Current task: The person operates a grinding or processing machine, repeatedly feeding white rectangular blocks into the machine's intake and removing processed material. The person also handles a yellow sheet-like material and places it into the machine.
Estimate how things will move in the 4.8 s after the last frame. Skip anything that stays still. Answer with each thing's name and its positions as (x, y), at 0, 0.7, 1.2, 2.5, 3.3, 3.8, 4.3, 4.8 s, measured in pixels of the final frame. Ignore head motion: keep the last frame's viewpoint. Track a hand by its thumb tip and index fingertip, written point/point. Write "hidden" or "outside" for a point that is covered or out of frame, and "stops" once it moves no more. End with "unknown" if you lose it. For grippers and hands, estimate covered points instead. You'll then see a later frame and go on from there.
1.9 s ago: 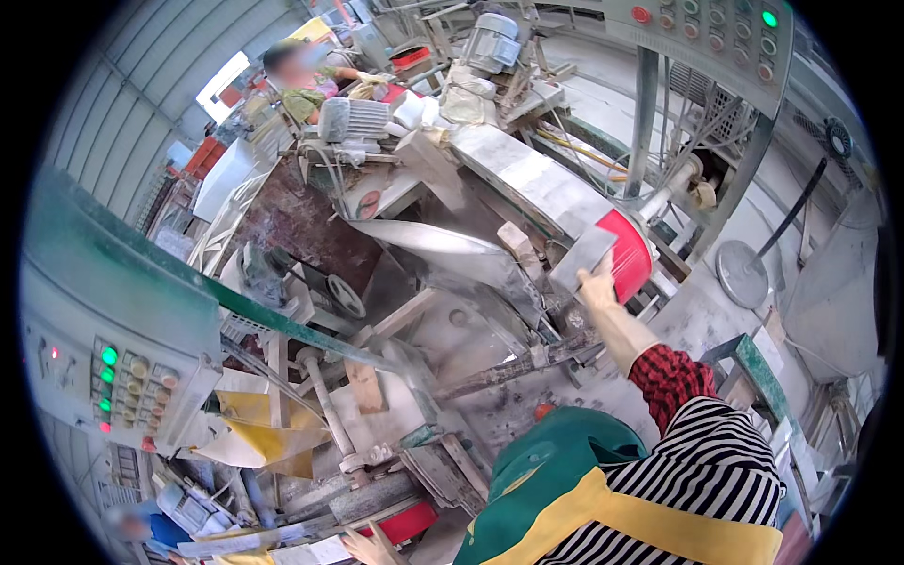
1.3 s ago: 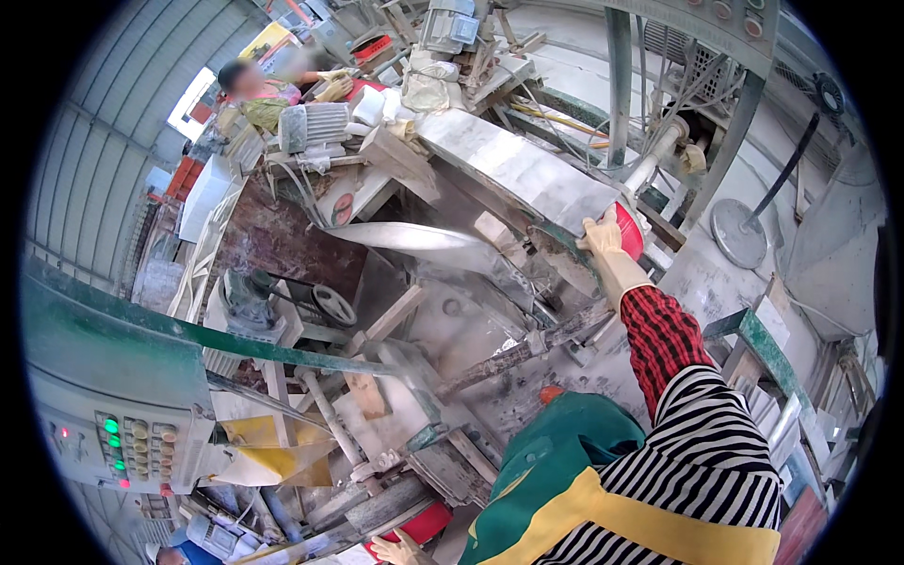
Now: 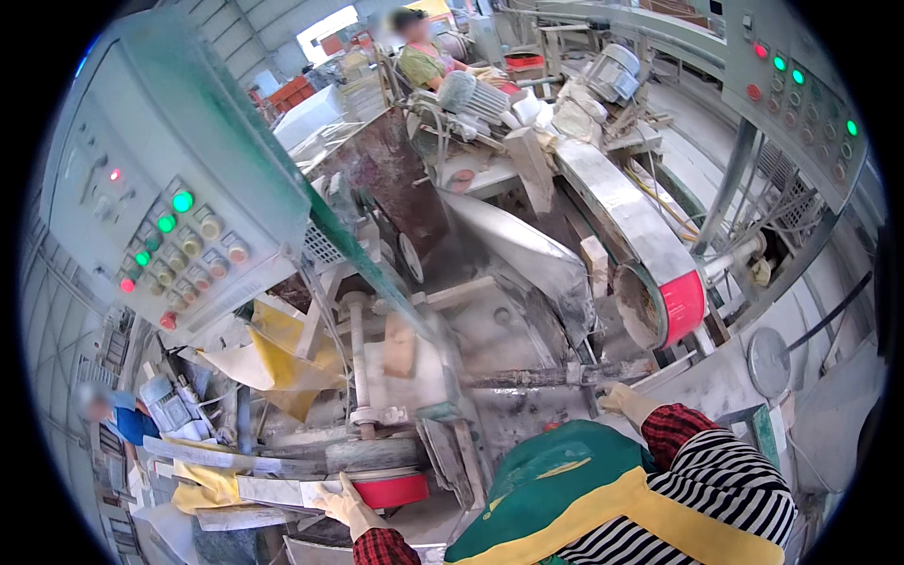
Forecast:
white rectangular marble tile: (323, 494) (369, 501) (466, 387) (677, 278) (684, 271) (682, 268) (676, 264) (678, 260)
left hand: (345, 477)/(320, 486) (396, 496)/(355, 500) (499, 425)/(468, 391) (369, 486)/(336, 476) (384, 485)/(348, 478) (392, 487)/(354, 479) (401, 489)/(365, 478) (402, 491)/(367, 483)
right hand: (597, 404)/(594, 391) (574, 423)/(566, 411) (477, 412)/(467, 382) (665, 291)/(689, 294) (653, 295)/(661, 267) (656, 287)/(661, 262) (656, 288)/(661, 258) (650, 292)/(658, 259)

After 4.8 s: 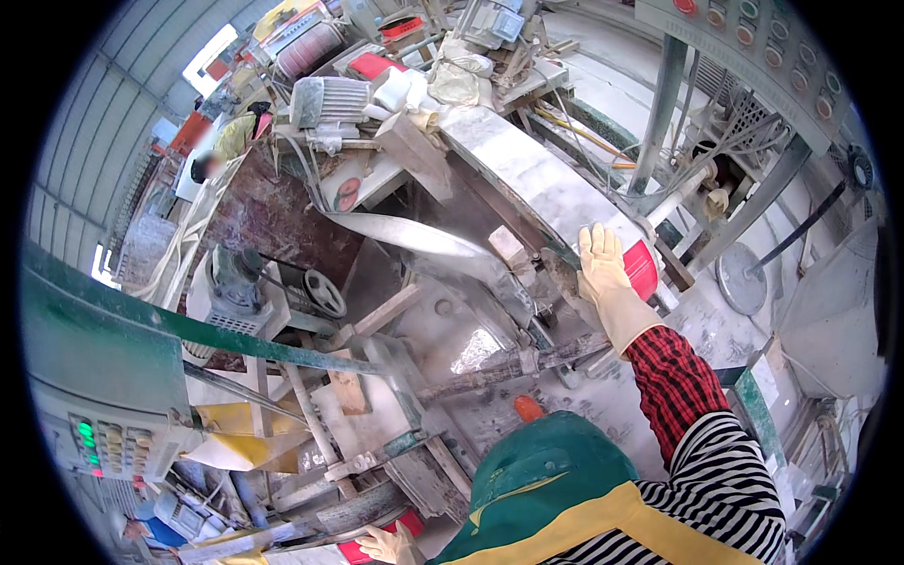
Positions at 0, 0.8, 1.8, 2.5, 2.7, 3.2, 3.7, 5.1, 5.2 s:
white rectangular marble tile: (613, 236) (582, 251) stops
white rectangular marble tile: (322, 557) (340, 550) (362, 539) (533, 332) (613, 273) (615, 249) (619, 250) (605, 243) (605, 243)
white rectangular marble tile: hidden hidden (313, 559) (313, 559) (313, 559) (313, 559) (313, 559) (331, 549) (336, 552)
left hand: (398, 527)/(364, 529) (343, 533)/(328, 547) (385, 523)/(357, 527) (378, 480)/(352, 468) (360, 527)/(334, 530) (364, 532)/(338, 535) (371, 524)/(339, 531) (333, 534)/(319, 550) (336, 537)/(321, 553)
right hand: (587, 268)/(589, 228) (622, 359)/(630, 343) (564, 398)/(563, 383) (542, 337)/(554, 297) (611, 284)/(637, 251) (614, 261)/(643, 246) (611, 263)/(643, 250) (610, 391)/(608, 377) (600, 380)/(599, 365)

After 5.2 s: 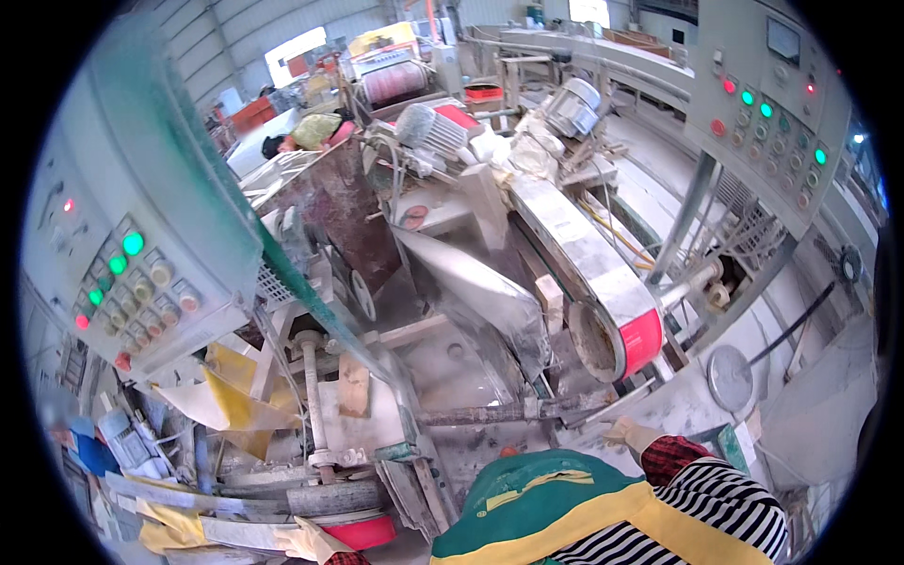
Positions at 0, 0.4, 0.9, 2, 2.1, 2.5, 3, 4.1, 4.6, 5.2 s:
white rectangular marble tile: (292, 537) (292, 540) (363, 479) (645, 331) (643, 325) (645, 321) (639, 313) (647, 307) (637, 309) (634, 302)
left hand: (298, 522)/(275, 533) (306, 522)/(288, 531) (385, 489)/(354, 477) (316, 516)/(292, 517) (317, 517)/(293, 518) (322, 519)/(297, 519) (329, 518)/(299, 517) (346, 519)/(314, 518) (348, 515)/(320, 518) (288, 512)/(265, 524)
right hand: (597, 434)/(596, 422) (540, 430)/(536, 414) (497, 435)/(490, 421) (636, 344)/(656, 324) (635, 339)/(653, 321) (631, 331)/(657, 326) (631, 331)/(654, 311) (622, 320)/(630, 293) (647, 314)/(652, 310) (626, 420)/(624, 416)

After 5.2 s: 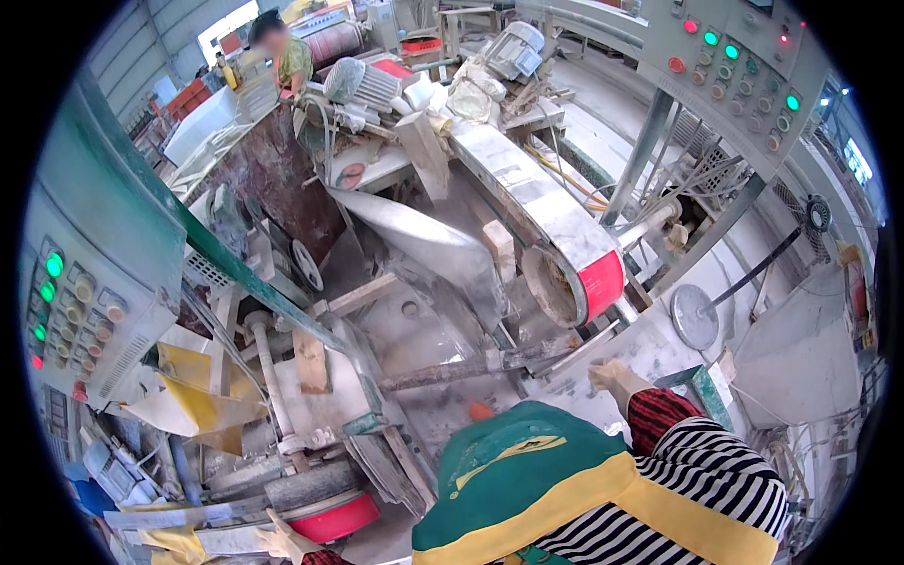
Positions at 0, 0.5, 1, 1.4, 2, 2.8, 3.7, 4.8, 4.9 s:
white rectangular marble tile: (263, 538) (282, 535) (323, 525) (375, 434) (586, 276) (604, 264) (606, 259) (590, 250) (594, 248)
left hand: (270, 508)/(251, 525) (288, 514)/(268, 526) (338, 517)/(303, 520) (384, 440)/(342, 417) (294, 506)/(270, 512) (302, 513)/(279, 521) (314, 509)/(287, 516) (315, 514)/(280, 520) (299, 511)/(269, 519)
right hand: (592, 367)/(589, 363) (526, 366)/(524, 357) (513, 384)/(510, 377) (423, 386)/(413, 378) (578, 293)/(599, 270) (585, 272)/(614, 275) (583, 276)/(584, 250) (572, 256)/(580, 245) (575, 253)/(583, 244)

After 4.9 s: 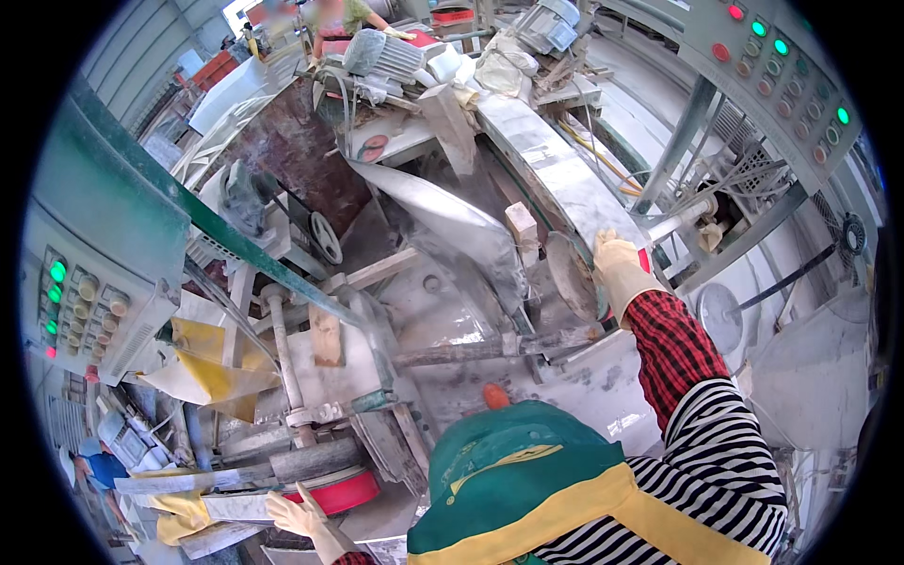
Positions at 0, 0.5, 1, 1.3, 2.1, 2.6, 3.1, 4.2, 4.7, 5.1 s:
white rectangular marble tile: (257, 507) (257, 507) (257, 507) (257, 507) (268, 505) (284, 504) (311, 505) (621, 256) (626, 254) (621, 245)
left hand: (302, 485)/(273, 492) (313, 480)/(283, 489) (297, 477)/(271, 488) (299, 478)/(273, 490) (289, 482)/(265, 496) (304, 486)/(279, 494) (343, 492)/(307, 492) (307, 482)/(280, 487) (315, 483)/(284, 486) (321, 481)/(289, 485)
right hand: (599, 240)/(608, 231) (600, 238)/(609, 228) (603, 242)/(605, 228) (601, 238)/(604, 229) (597, 308)/(607, 273) (575, 375)/(572, 371) (486, 380)/(482, 367) (606, 271)/(633, 253) (608, 261)/(637, 255) (607, 257)/(637, 258)

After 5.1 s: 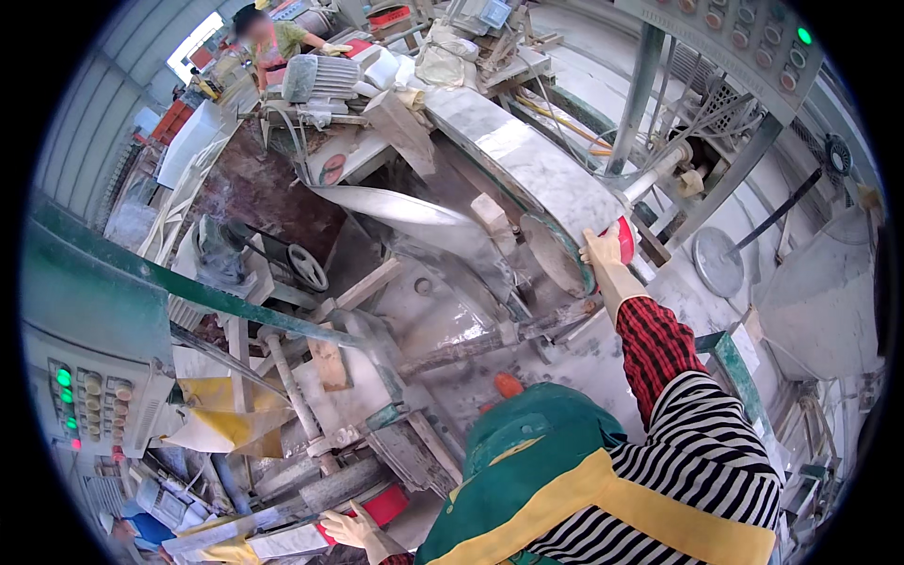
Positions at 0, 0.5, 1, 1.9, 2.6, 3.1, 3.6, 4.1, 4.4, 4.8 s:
white rectangular marble tile: (304, 538) (304, 538) (304, 538) (304, 538) (326, 533) (347, 526) (404, 394) (571, 305) (628, 306) (546, 312)
left hand: (352, 502)/(323, 511) (357, 500)/(327, 509) (364, 499)/(335, 507) (320, 512)/(305, 531) (342, 511)/(319, 526) (367, 509)/(335, 516) (441, 397)/(398, 367) (335, 454)/(316, 446) (309, 505)/(288, 517) (298, 515)/(293, 535)
right hand: (586, 229)/(618, 223) (603, 276)/(618, 266) (541, 343)/(542, 323) (546, 333)/(541, 318) (541, 362)/(538, 350) (537, 365)/(534, 350) (441, 382)/(429, 372) (571, 304)/(571, 287) (623, 314)/(629, 301) (556, 312)/(552, 294)

